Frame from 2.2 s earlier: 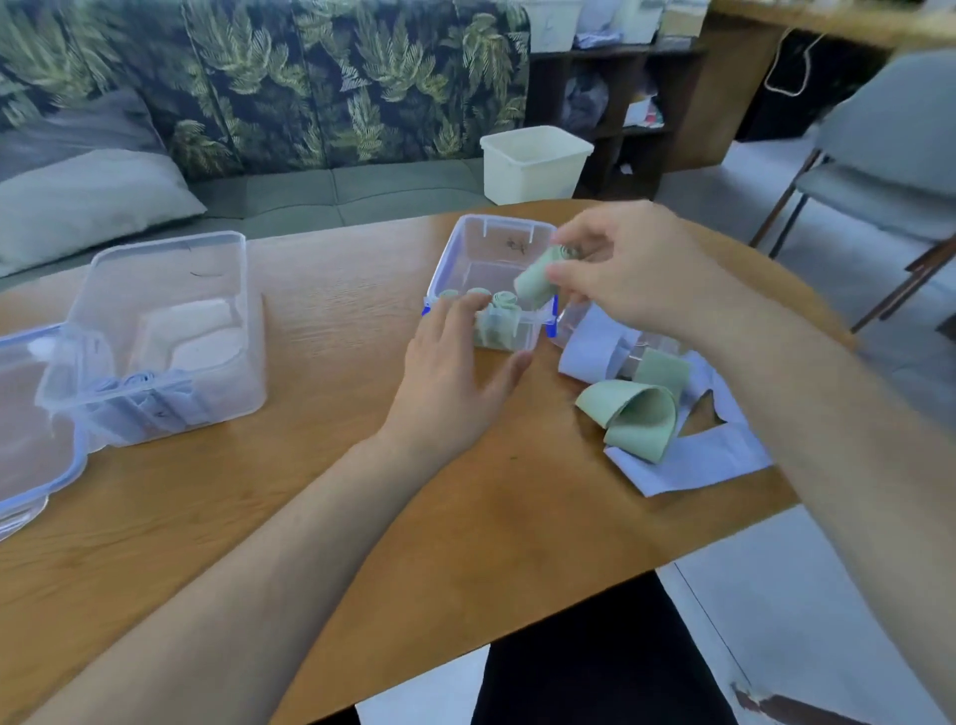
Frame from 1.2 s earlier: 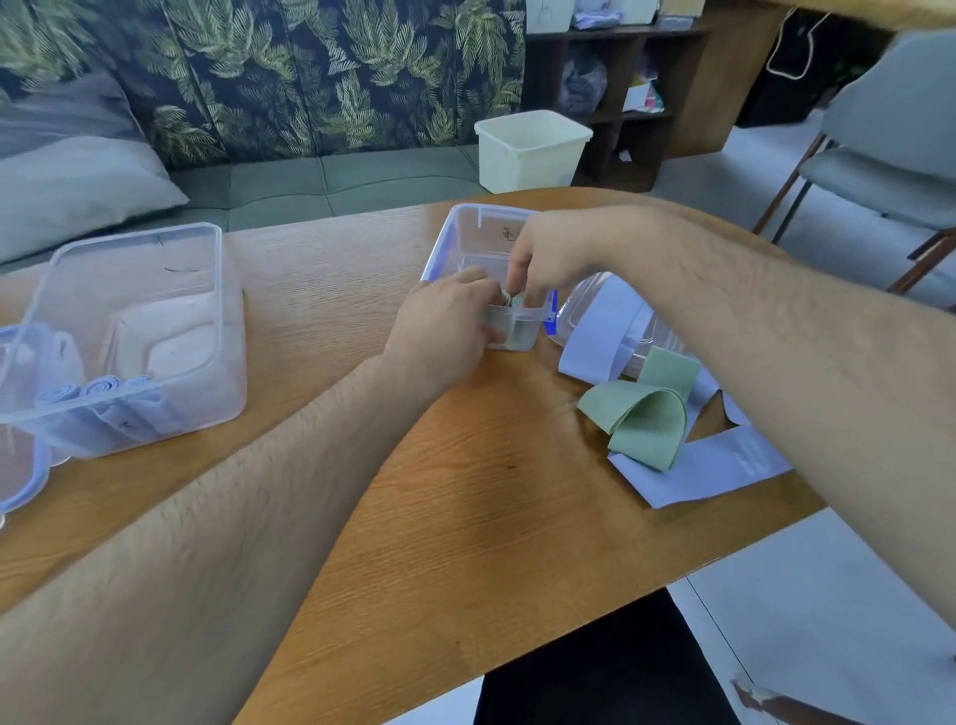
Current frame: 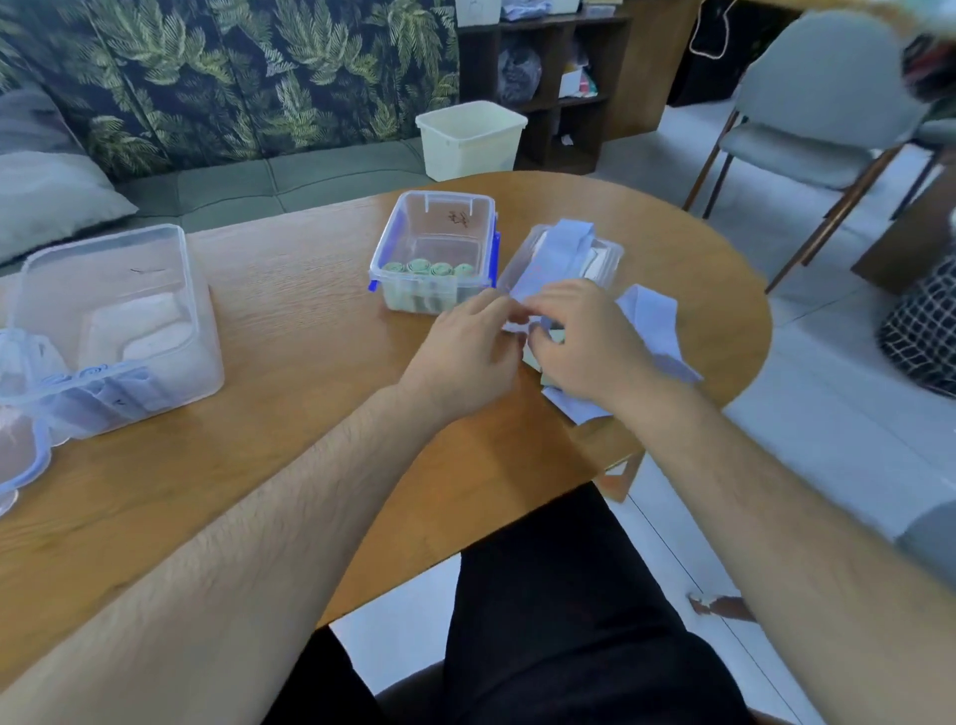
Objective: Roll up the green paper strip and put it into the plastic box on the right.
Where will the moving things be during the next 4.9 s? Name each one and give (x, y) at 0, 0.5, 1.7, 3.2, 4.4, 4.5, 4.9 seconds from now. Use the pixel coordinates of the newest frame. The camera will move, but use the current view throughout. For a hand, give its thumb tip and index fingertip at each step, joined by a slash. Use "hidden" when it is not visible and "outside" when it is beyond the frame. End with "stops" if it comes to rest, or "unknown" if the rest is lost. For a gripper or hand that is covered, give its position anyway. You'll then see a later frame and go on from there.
green paper strip: (536, 350) (559, 369) (524, 385) (323, 476) (350, 465) stops
left hand: (511, 341)/(521, 327) (536, 350)/(531, 347) (401, 445)/(390, 452) (242, 313)/(244, 358) (280, 363)/(277, 337) (281, 365)/(278, 338) (286, 373)/(280, 339)
right hand: (539, 326)/(526, 333) (562, 343)/(547, 341) (423, 467)/(404, 445) (287, 328)/(288, 334) (358, 341)/(326, 326) (361, 339)/(329, 323) (355, 349)/(330, 336)

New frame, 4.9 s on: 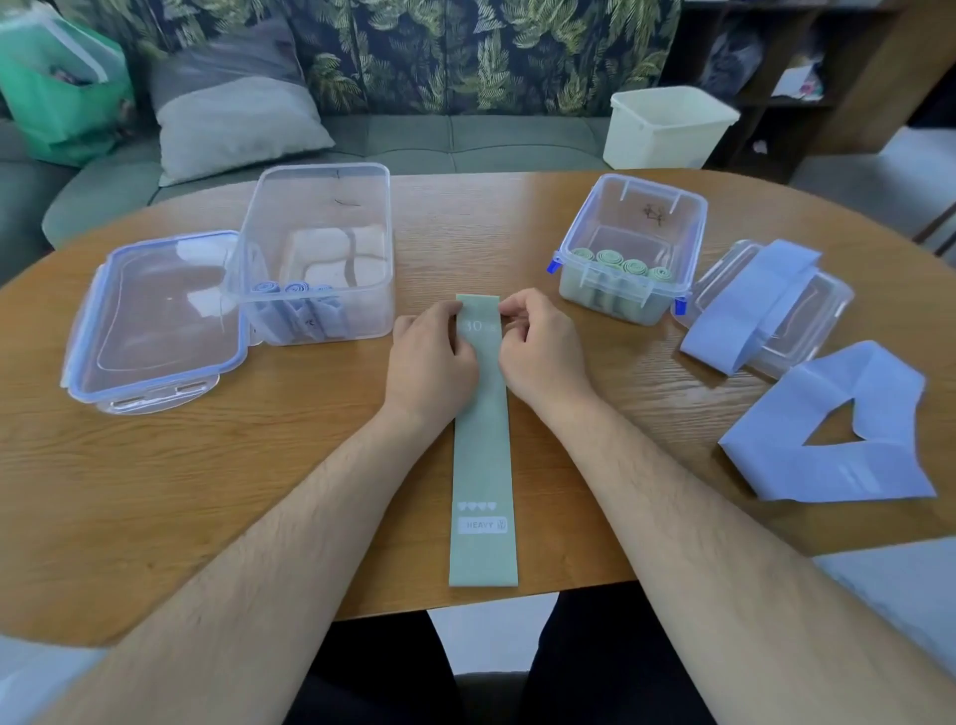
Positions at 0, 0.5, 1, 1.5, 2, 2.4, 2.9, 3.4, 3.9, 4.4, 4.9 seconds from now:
green paper strip: (482, 438) (482, 427) (482, 420) (479, 419) (479, 418) (479, 421) (479, 421) (480, 422) (480, 422) (478, 419) (477, 427)
left hand: (453, 336)/(453, 300) (452, 351)/(456, 315) (449, 358)/(452, 321) (444, 373)/(451, 343) (449, 379)/(456, 347) (451, 378)/(456, 346) (444, 377)/(454, 354) (446, 383)/(453, 359) (451, 411)/(457, 382) (448, 443)/(455, 409) (448, 499)/(454, 458)
right hand: (522, 329)/(501, 309) (521, 341)/(500, 316) (519, 354)/(495, 329) (520, 367)/(498, 344) (505, 373)/(496, 347) (504, 374)/(497, 345) (515, 370)/(501, 346) (519, 374)/(505, 350) (510, 409)/(498, 372) (511, 442)/(499, 399) (515, 508)/(501, 459)

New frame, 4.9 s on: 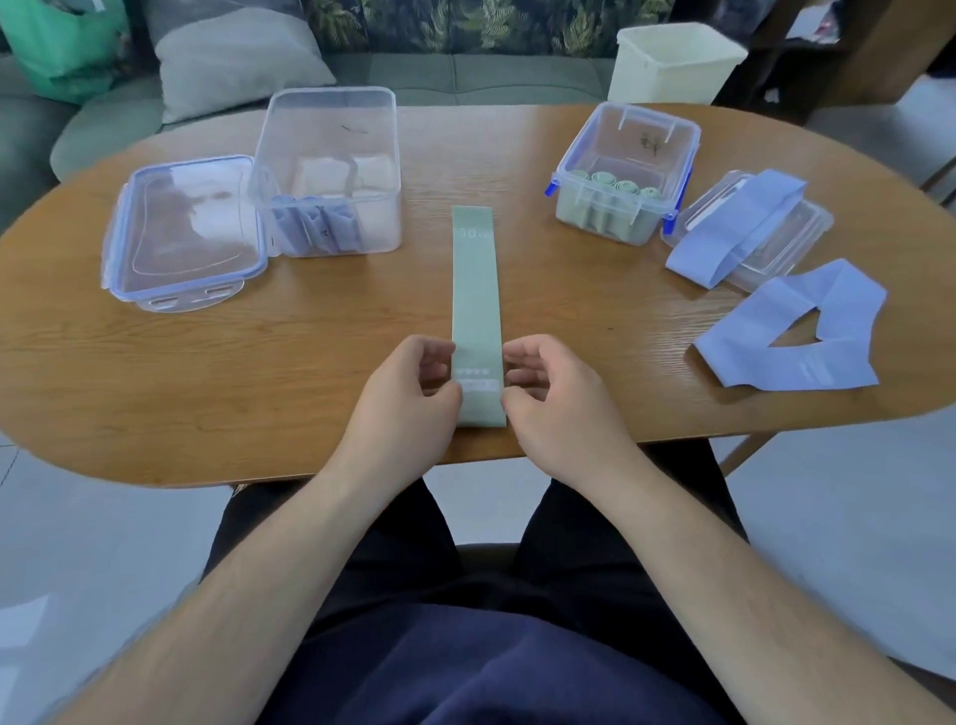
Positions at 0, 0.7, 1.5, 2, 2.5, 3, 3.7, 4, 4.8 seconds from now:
green paper strip: (476, 315) (478, 319) (475, 320) (475, 316) (475, 314) (475, 312) (475, 305) (474, 301) (473, 285)
left hand: (451, 377)/(456, 344) (455, 402)/(462, 366) (467, 419)/(466, 416) (462, 401)/(466, 403) (466, 406)/(470, 410) (461, 386)/(464, 391) (463, 374)/(463, 373) (462, 379)/(464, 368) (464, 348)/(462, 349)
right hand: (509, 383)/(497, 344) (512, 397)/(502, 359) (495, 420)/(490, 424) (498, 399)/(489, 405) (494, 404)/(485, 406) (500, 386)/(492, 393) (506, 370)/(490, 369) (500, 379)/(493, 367) (505, 348)/(494, 346)

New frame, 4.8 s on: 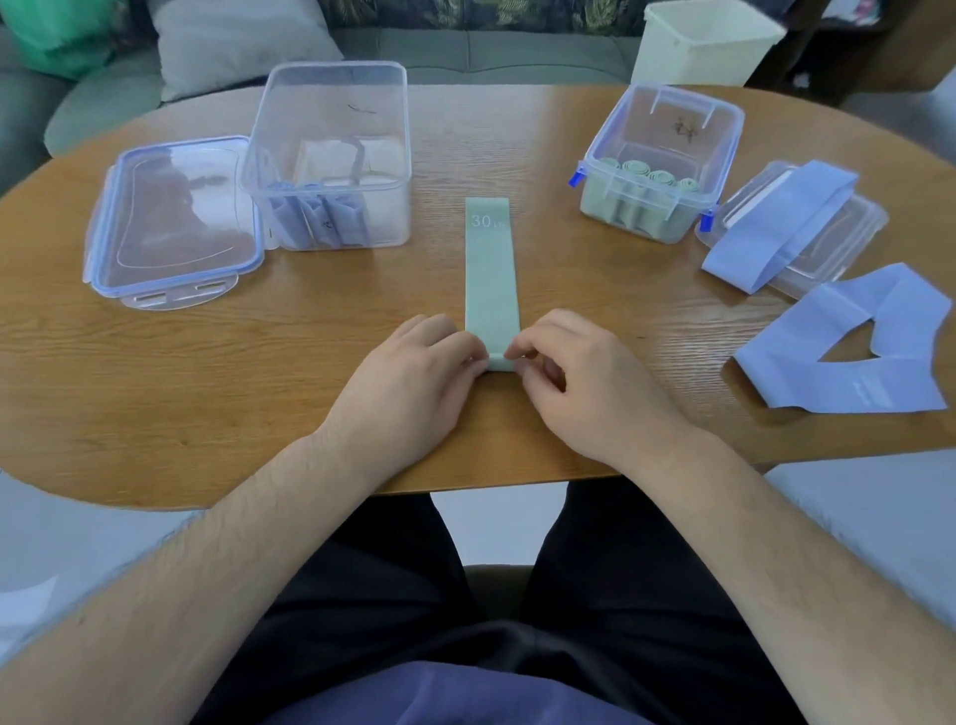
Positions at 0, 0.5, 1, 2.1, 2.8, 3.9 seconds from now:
green paper strip: (491, 288) (490, 279) (490, 273) (489, 265) (489, 258) (498, 284)
left hand: (479, 359)/(477, 360) (482, 349)/(474, 343) (482, 334)/(476, 326) (480, 315)/(492, 303) (485, 302)/(483, 282) (493, 317)/(484, 305)
right hand: (525, 360)/(513, 356) (514, 341)/(505, 338) (515, 338)/(508, 325) (513, 314)/(499, 299) (517, 303)/(510, 290) (523, 302)/(507, 299)

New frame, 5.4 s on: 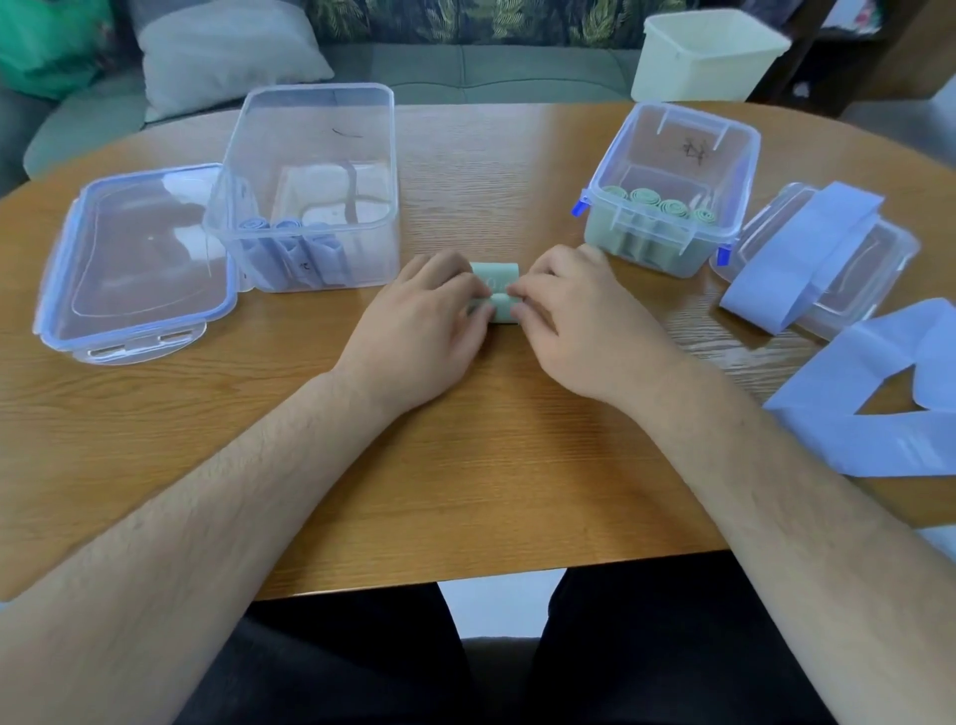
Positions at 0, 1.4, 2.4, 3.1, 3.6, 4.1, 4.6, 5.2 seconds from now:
green paper strip: (497, 294) (505, 399) (494, 410) (487, 400) (497, 400) (498, 393) (515, 391) (545, 381)
left hand: (487, 305)/(482, 293) (525, 414)/(507, 368) (508, 424)/(491, 320) (512, 399)/(500, 387) (509, 387)/(504, 400) (504, 385)/(498, 382) (507, 409)/(515, 390) (554, 409)/(538, 363)
right hand: (513, 301)/(511, 288) (513, 392)/(487, 394) (491, 427)/(492, 342) (526, 386)/(510, 403) (540, 378)/(522, 402) (541, 397)/(507, 391) (533, 393)/(524, 383) (549, 400)/(554, 334)

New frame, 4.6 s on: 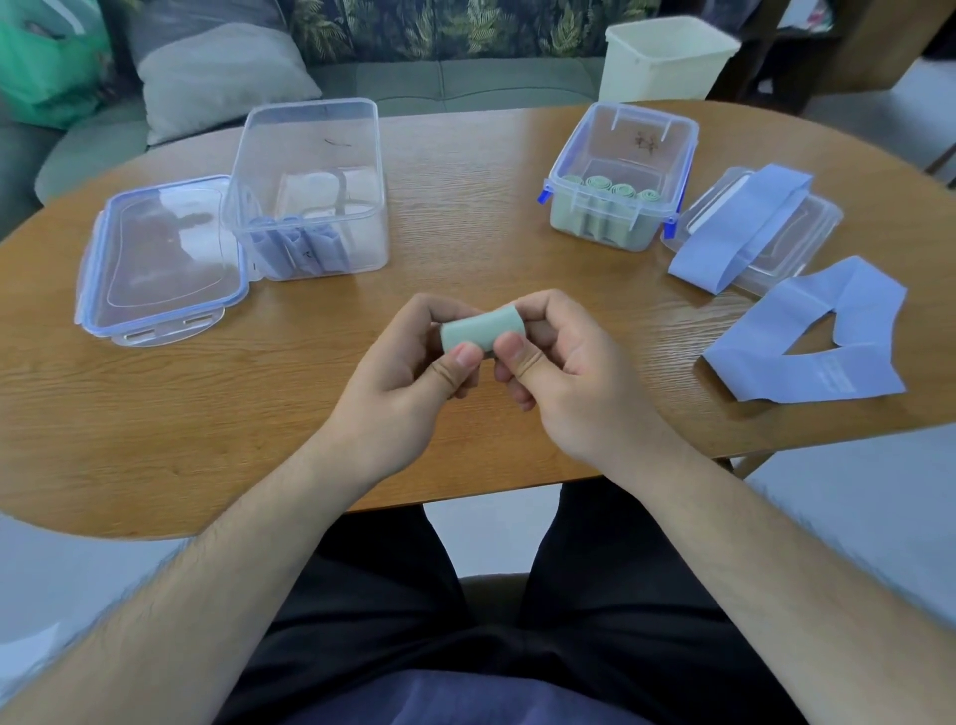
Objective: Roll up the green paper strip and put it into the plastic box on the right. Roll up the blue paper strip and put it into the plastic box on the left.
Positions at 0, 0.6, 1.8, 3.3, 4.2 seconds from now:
green paper strip: (482, 329) (507, 323) (585, 163) (582, 168) (615, 172)
blue paper strip: (813, 344) (813, 344) (813, 344) (813, 344) (870, 338)
left hand: (477, 345)/(484, 333) (519, 351)/(502, 312) (592, 214)/(548, 166) (557, 214)/(558, 164) (784, 360)/(783, 348)
right hand: (498, 333)/(492, 328) (512, 340)/(515, 289) (587, 168)/(593, 159) (589, 151)/(594, 163) (855, 375)/(860, 342)

